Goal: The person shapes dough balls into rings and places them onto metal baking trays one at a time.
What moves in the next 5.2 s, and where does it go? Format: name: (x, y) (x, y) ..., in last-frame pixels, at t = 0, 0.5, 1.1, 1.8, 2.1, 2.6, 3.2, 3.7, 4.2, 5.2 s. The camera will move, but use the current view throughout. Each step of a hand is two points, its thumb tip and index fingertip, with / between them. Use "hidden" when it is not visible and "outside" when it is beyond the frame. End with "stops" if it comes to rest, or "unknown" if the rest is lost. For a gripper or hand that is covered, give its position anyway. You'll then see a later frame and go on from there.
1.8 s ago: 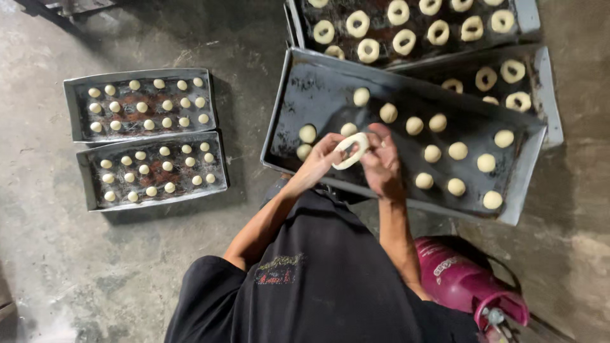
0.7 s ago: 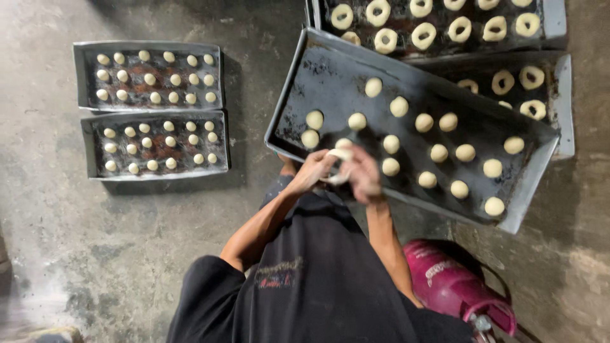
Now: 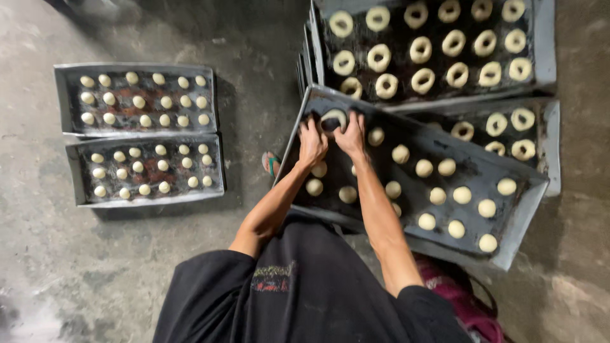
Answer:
pale dough piece: (334, 121) (321, 115) stops
pale dough piece: (318, 169) (318, 169) (318, 169) (337, 206) (336, 222) (347, 229) (353, 205) (340, 225) (319, 161) (315, 192)
pale dough piece: (315, 187) (315, 187) (315, 187) (315, 187) (315, 187) (315, 187) (315, 187) (315, 187) (315, 187) (330, 209)
left hand: (322, 131)/(311, 115) (327, 166)/(319, 153) (317, 91)/(315, 87) (335, 192)/(333, 180) (331, 201)/(329, 188) (339, 191)/(339, 179) (340, 171)/(340, 160) (336, 194)/(340, 193) (318, 152)/(315, 151) (326, 208)/(324, 196)
right hand: (337, 129)/(342, 121) (340, 173)/(346, 155) (350, 186)/(350, 175) (344, 194)/(344, 178) (336, 196)/(342, 190) (348, 221)/(360, 196) (353, 195)/(354, 168) (338, 230)/(333, 213) (328, 158)/(328, 154) (332, 206)/(334, 197)

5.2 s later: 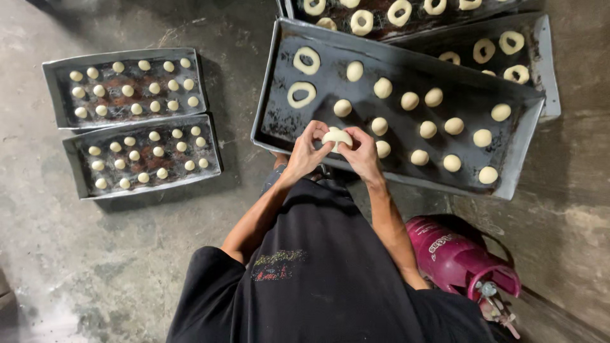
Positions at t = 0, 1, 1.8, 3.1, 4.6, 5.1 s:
pale dough piece: (336, 138) (357, 116) (364, 108) (300, 107) stops
pale dough piece: (348, 106) (348, 106) (348, 106) (350, 129) (354, 126) (334, 116)
left hand: (333, 145)/(329, 132) (339, 124)/(338, 113) (346, 117)/(345, 98) (348, 142)/(343, 137) (337, 129)/(340, 121) (323, 116)/(319, 115)
right hand: (339, 144)/(339, 135) (372, 128)/(376, 97) (372, 108)/(364, 108) (355, 151)/(357, 139) (362, 134)/(372, 107) (339, 150)/(335, 139)

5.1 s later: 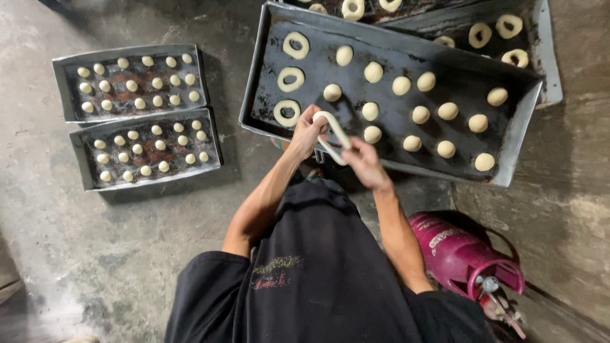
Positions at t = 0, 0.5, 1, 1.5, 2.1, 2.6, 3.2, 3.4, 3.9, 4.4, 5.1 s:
pale dough piece: (332, 136) (348, 131) stops
pale dough piece: (332, 92) (332, 92) (369, 118) (384, 126) (389, 129) (382, 134) (360, 138) (364, 129) (352, 97) (356, 88) (356, 88)
pale dough piece: (344, 55) (344, 55) (344, 55) (344, 55) (344, 55) (344, 55) (344, 55) (344, 55) (344, 55) (372, 89) (401, 127)
left hand: (326, 118)/(323, 116) (329, 105)/(321, 93) (361, 119)/(356, 112) (375, 125)/(369, 117) (385, 131)/(384, 115) (368, 127)/(372, 123) (355, 130)/(358, 129) (349, 132)/(350, 133) (341, 119)/(336, 94) (368, 107)/(363, 97) (386, 126)/(386, 113)
right hand: (342, 154)/(339, 142) (352, 130)/(362, 113) (367, 123)/(371, 114) (388, 136)/(399, 117) (390, 146)/(394, 125) (390, 141)/(386, 134) (366, 152)/(361, 140) (373, 127)/(371, 122) (361, 121)/(369, 101) (377, 110)/(377, 95) (397, 143)/(408, 120)

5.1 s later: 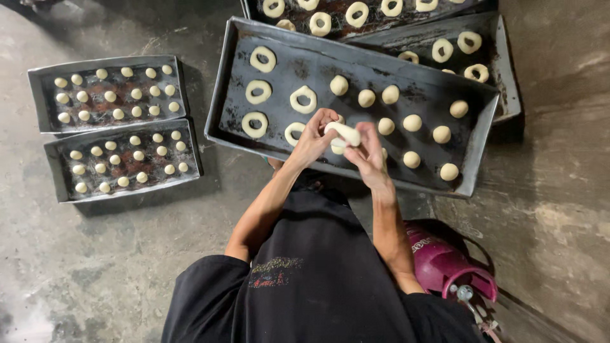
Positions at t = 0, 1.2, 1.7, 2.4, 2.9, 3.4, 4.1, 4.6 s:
pale dough piece: (342, 133) (342, 141) (317, 111) (314, 59) stops
pale dough piece: (338, 85) (338, 85) (338, 85) (328, 88) (339, 127) (378, 146) (365, 139) (342, 93)
left hand: (338, 134)/(337, 122) (333, 136)/(335, 133) (311, 114)/(309, 115) (325, 114)/(322, 96) (328, 134)/(335, 120) (357, 144)/(361, 131) (351, 136)/(352, 126) (337, 95)/(336, 94)
right hand: (348, 150)/(357, 129) (349, 141)/(348, 128) (330, 126)/(331, 124) (333, 117)/(338, 108) (345, 131)/(350, 124) (374, 158)/(384, 129) (378, 148)/(380, 123) (350, 98)/(351, 91)

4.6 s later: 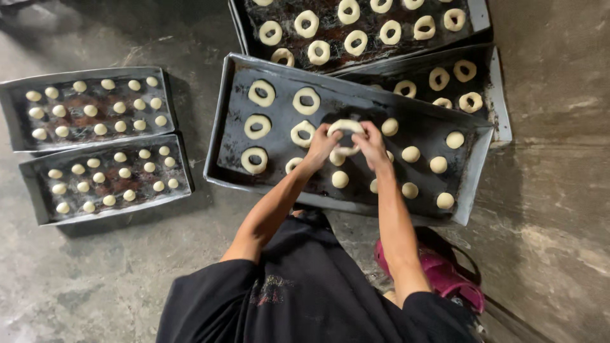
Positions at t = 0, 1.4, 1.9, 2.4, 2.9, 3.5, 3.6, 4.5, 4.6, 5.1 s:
pale dough piece: (346, 136) (363, 129) stops
pale dough piece: (336, 157) (366, 205) (373, 201) (367, 195) (356, 161) (359, 165) stops
pale dough piece: (339, 179) (339, 179) (339, 179) (339, 179) (339, 179) (364, 184) (370, 192) (358, 201) (372, 199) (366, 193)
left hand: (340, 132)/(339, 131) (356, 185)/(355, 172) (360, 184)/(360, 169) (352, 175)/(353, 174) (351, 150)/(346, 147) (360, 186)/(355, 176) (362, 190)/(359, 181) (349, 181)/(348, 172) (354, 190)/(355, 178) (357, 181)/(356, 180)
right hand: (353, 137)/(354, 128) (368, 219)/(382, 197) (380, 202)/(389, 178) (380, 185)/(384, 164) (357, 154)/(360, 148) (365, 188)/(367, 177) (367, 187)/(369, 179) (365, 208)/(379, 183) (380, 203)/(397, 180) (374, 194)/(373, 182)

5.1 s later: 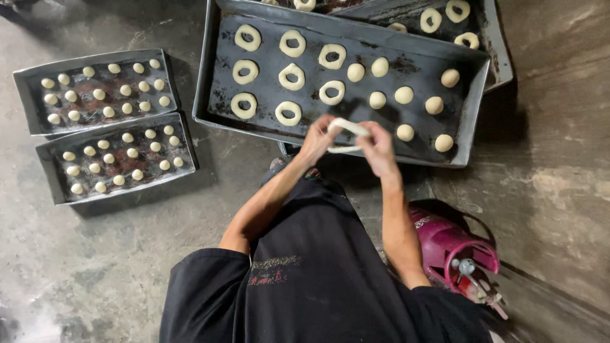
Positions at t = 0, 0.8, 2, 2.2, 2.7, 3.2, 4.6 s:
pale dough piece: (348, 136) (345, 136) (311, 130) stops
pale dough piece: (372, 127) (372, 127) (381, 132) (362, 130) (332, 132) (329, 143) (351, 138)
left hand: (340, 129)/(340, 128) (343, 133)/(338, 124) (375, 137)/(366, 130) (357, 136)/(349, 129) (333, 133)/(328, 119) (329, 134)/(329, 122) (341, 136)/(338, 117)
right hand: (357, 138)/(356, 126) (347, 136)/(352, 129) (382, 142)/(380, 127) (363, 137)/(360, 125) (340, 143)/(346, 130) (339, 158)/(344, 134) (361, 147)/(372, 129)

